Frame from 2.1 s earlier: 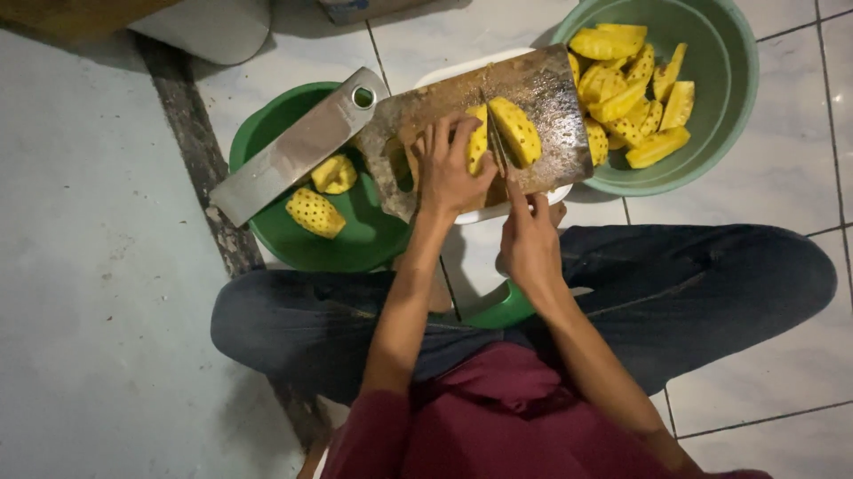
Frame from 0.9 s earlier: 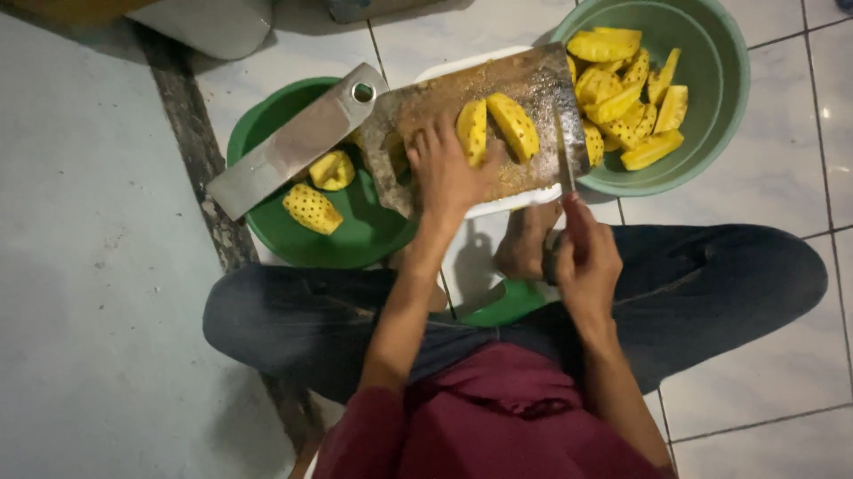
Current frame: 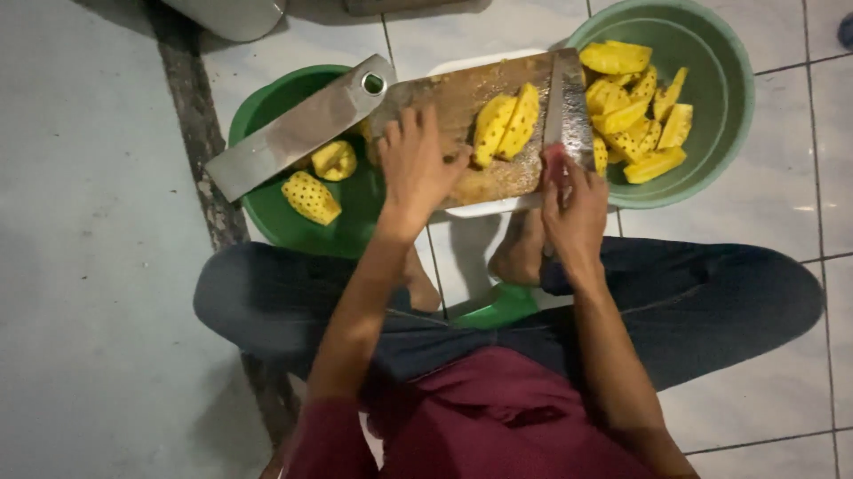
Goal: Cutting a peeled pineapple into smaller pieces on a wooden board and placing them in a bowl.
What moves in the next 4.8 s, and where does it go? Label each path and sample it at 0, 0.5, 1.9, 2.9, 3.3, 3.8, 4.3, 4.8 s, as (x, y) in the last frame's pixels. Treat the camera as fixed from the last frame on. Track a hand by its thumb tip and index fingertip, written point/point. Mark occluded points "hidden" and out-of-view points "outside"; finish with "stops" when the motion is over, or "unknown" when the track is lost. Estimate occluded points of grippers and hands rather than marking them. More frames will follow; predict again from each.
red-handled knife: (553, 140) (568, 182) (672, 192) (578, 190) (628, 200) (552, 183) (501, 172) (500, 171)
pineapple wedge: (492, 128) (492, 128) (492, 128) (570, 123) (626, 117) stops
pineapple wedge: (521, 120) (530, 103) (645, 108) (660, 97) stops
left hand: (465, 154)/(430, 109) (529, 151)/(517, 88) (632, 124)/(635, 65) (564, 141)/(563, 110) (564, 146)/(558, 101) (355, 190)/(347, 177) (329, 152)/(330, 151) (312, 152)/(315, 150)
right hand: (550, 188)/(562, 158) (580, 229)/(584, 195) (666, 232)/(686, 217) (588, 227)/(598, 208) (627, 239)/(644, 222) (574, 231)/(582, 194) (535, 207)/(532, 166) (533, 207)/(528, 167)

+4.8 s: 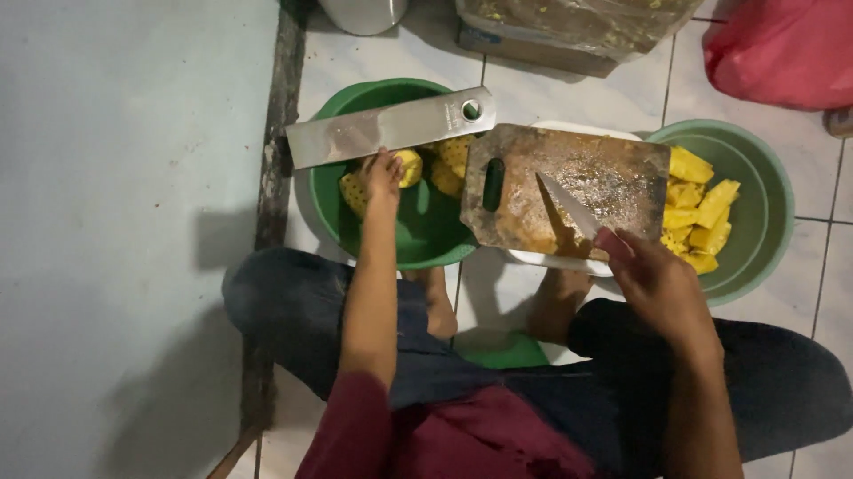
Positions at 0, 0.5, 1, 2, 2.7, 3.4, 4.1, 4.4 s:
red-handled knife: (594, 230) (596, 229) (603, 224) (597, 212) (610, 235) (680, 251) (637, 258) (619, 257)
peeled pineapple chunk: (405, 168) (405, 163) (406, 174) (417, 190) (392, 183) (567, 180) (586, 202) (587, 203)
left hand: (382, 151)/(384, 150) (385, 143)/(388, 144) (422, 186)/(398, 161) (416, 197)/(400, 179) (388, 182)/(391, 171) (558, 193)/(560, 144) (570, 196)/(547, 187) (583, 210)/(530, 180)
right hand: (618, 272)/(622, 235) (622, 273)/(627, 236) (625, 270)/(633, 234) (625, 255)/(628, 218) (637, 286)/(646, 245) (676, 313)/(700, 275) (620, 311)/(656, 273) (608, 306)/(630, 261)

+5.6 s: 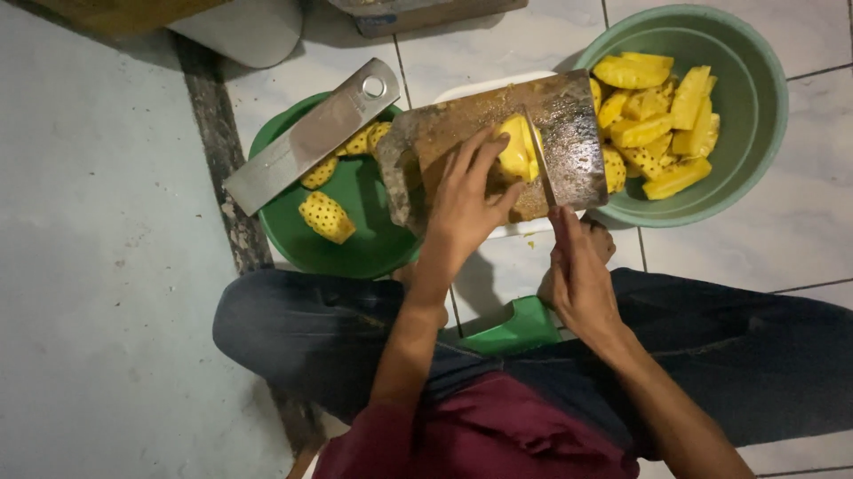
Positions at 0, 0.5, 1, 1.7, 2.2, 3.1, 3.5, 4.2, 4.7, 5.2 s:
red-handled knife: (550, 200) (544, 203) (542, 204) (542, 201) (537, 185) (530, 185) (533, 194) (533, 195) (531, 179) (528, 185)
right hand: (553, 251)/(563, 198) (549, 257)/(554, 206) (537, 257)/(552, 206) (547, 247)/(553, 196) (548, 235)/(545, 176) (543, 243)/(541, 184) (545, 250)/(540, 200) (542, 251)/(543, 203) (551, 240)/(539, 178) (533, 241)/(538, 194)

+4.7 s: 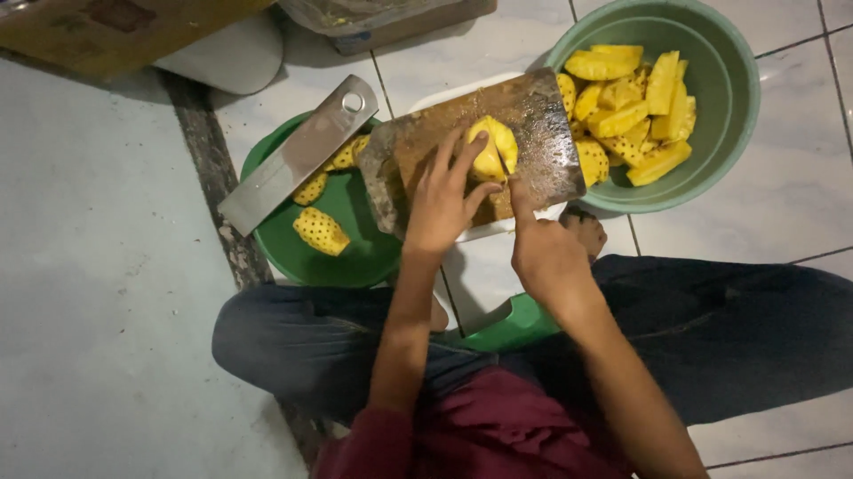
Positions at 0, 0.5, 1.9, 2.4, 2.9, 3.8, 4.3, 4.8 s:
red-handled knife: (508, 174) (507, 180) (512, 195) (506, 187) (524, 202) (503, 181) (514, 192) (511, 185)
wooden cutting board: (471, 153) (471, 153) (471, 153) (471, 153) (471, 153) (471, 153) (479, 172) (471, 153)
right hand: (532, 232)/(516, 172) (518, 234)/(518, 188) (532, 257)/(526, 199) (512, 239)/(519, 199) (540, 277)/(535, 212) (514, 239)/(508, 189) (526, 248)/(520, 194) (521, 234)/(511, 189)

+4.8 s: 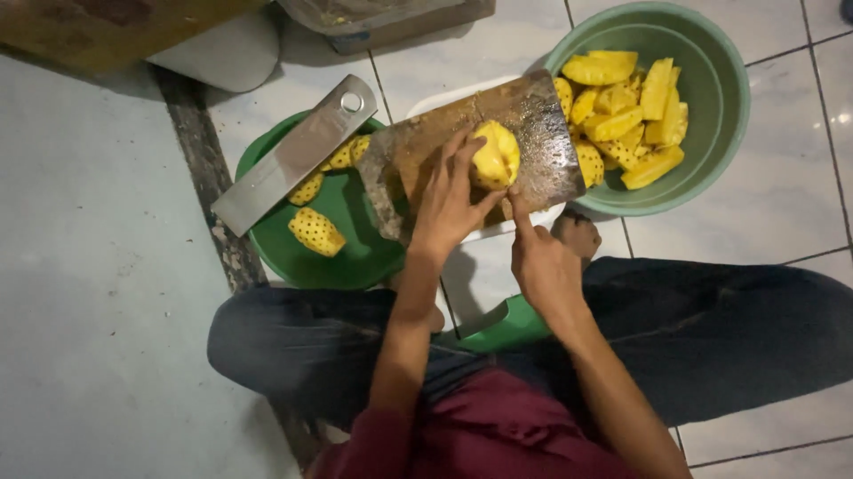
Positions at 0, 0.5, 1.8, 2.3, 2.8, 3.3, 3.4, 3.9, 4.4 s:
red-handled knife: (510, 189) (517, 186) (522, 204) (517, 195) (509, 196) (513, 203) (513, 193) (510, 200) (534, 266)
right hand: (520, 238)/(511, 193) (537, 241)/(522, 192) (543, 267)/(530, 209) (530, 248)/(526, 200) (516, 240)/(515, 191) (524, 249)/(528, 209) (514, 230)/(519, 187) (517, 241)/(521, 204) (547, 332)/(554, 280)

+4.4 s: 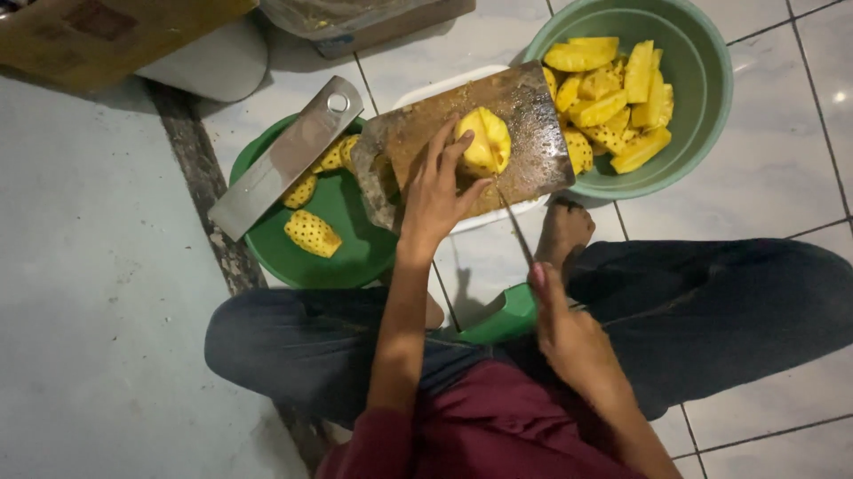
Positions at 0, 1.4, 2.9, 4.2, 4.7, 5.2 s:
red-handled knife: (528, 255) (537, 224) (524, 229) (505, 242) (594, 200) (566, 194)
peeled pineapple chunk: (481, 141) (462, 150) (454, 147) (467, 147) (468, 157) (455, 156)
flat pineapple slice: hidden (509, 122) (509, 122) (516, 123) (527, 112) (527, 112)
left hand: (490, 179)/(472, 135) (475, 183)/(443, 133) (471, 182)/(415, 130) (494, 186)/(537, 148) (496, 182)/(441, 125) (502, 151)/(488, 113)
right hand: (544, 320)/(549, 268) (552, 283)/(552, 231) (541, 279)/(535, 235) (522, 280)/(517, 246) (604, 255)/(606, 213) (581, 242)/(582, 205)

